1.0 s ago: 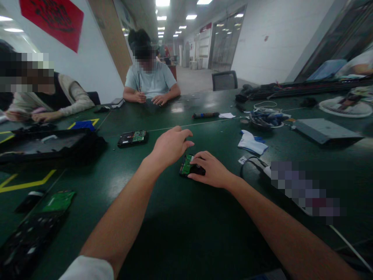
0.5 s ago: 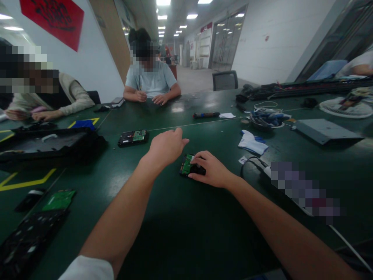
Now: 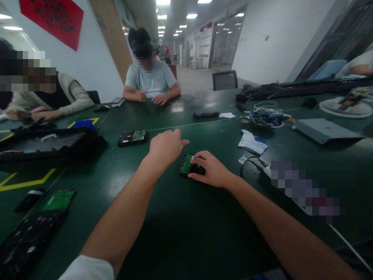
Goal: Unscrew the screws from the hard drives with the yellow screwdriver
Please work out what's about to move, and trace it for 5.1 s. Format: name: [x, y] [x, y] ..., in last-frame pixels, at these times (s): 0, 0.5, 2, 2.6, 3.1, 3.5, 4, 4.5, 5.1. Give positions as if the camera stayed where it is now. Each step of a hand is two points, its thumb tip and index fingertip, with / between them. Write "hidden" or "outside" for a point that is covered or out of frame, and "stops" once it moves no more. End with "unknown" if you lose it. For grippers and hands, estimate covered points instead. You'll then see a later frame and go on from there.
yellow and black screwdriver: hidden hidden [188, 143] [186, 136] [189, 133] [187, 141] stops
left hand: [187, 142]/[178, 141] [186, 140]/[178, 141] [190, 147]/[196, 141] [192, 140]/[192, 131] [191, 137]/[195, 122] [197, 132]/[196, 135] [195, 132]/[197, 137] [189, 131]/[193, 136] [189, 131]/[191, 133]

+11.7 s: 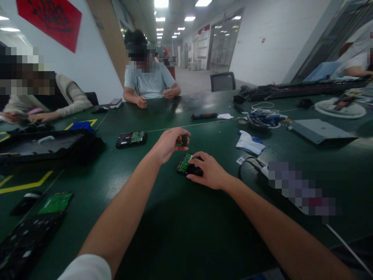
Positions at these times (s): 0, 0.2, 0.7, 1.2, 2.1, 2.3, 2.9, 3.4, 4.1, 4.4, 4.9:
left hand: [186, 131]/[189, 135] [186, 132]/[188, 135] [183, 132]/[189, 139] [187, 133]/[189, 137] [189, 132]/[192, 138] [186, 131]/[189, 139] [186, 131]/[189, 140] [188, 132]/[185, 141] [187, 133]/[190, 146] [191, 136]/[187, 146] [189, 134]/[193, 147]

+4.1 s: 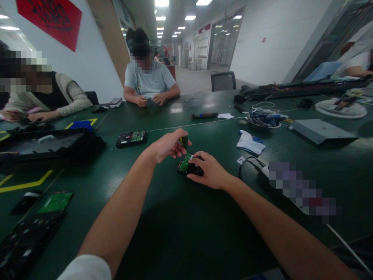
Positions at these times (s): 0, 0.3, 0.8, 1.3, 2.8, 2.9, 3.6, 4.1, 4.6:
left hand: [187, 133]/[190, 145] [191, 136]/[187, 146] [189, 133]/[193, 147] [188, 132]/[189, 145] [187, 131]/[185, 145] [187, 131]/[186, 145] [186, 132]/[182, 143] [185, 131]/[190, 143] [185, 131]/[186, 143]

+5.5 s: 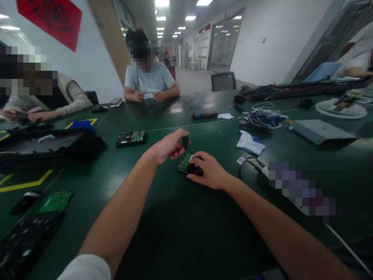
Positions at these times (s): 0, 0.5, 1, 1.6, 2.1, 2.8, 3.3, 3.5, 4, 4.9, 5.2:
left hand: [188, 133]/[189, 145] [189, 134]/[188, 146] [190, 135]/[192, 147] [186, 133]/[190, 144] [186, 132]/[191, 143] [191, 130]/[190, 144] [189, 130]/[190, 143] [191, 131]/[193, 141] [191, 133]/[193, 141] [185, 128]/[188, 134] [193, 127]/[188, 138]

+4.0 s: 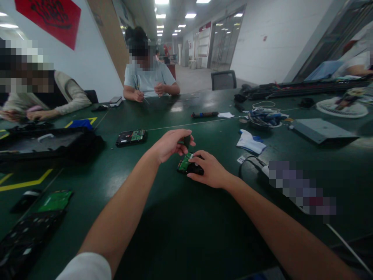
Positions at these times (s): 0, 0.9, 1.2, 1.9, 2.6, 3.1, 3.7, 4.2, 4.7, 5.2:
yellow and black screwdriver: [186, 142] [183, 138] [182, 136] [181, 133] hidden hidden hidden hidden hidden hidden
left hand: [191, 132]/[193, 140] [185, 127]/[188, 132] [193, 125]/[188, 137] [184, 135]/[182, 134] [183, 150]/[185, 145] [183, 152]/[183, 145] [189, 146]/[181, 143] [189, 145]/[181, 142] [185, 150]/[184, 146] [179, 145]/[181, 149]

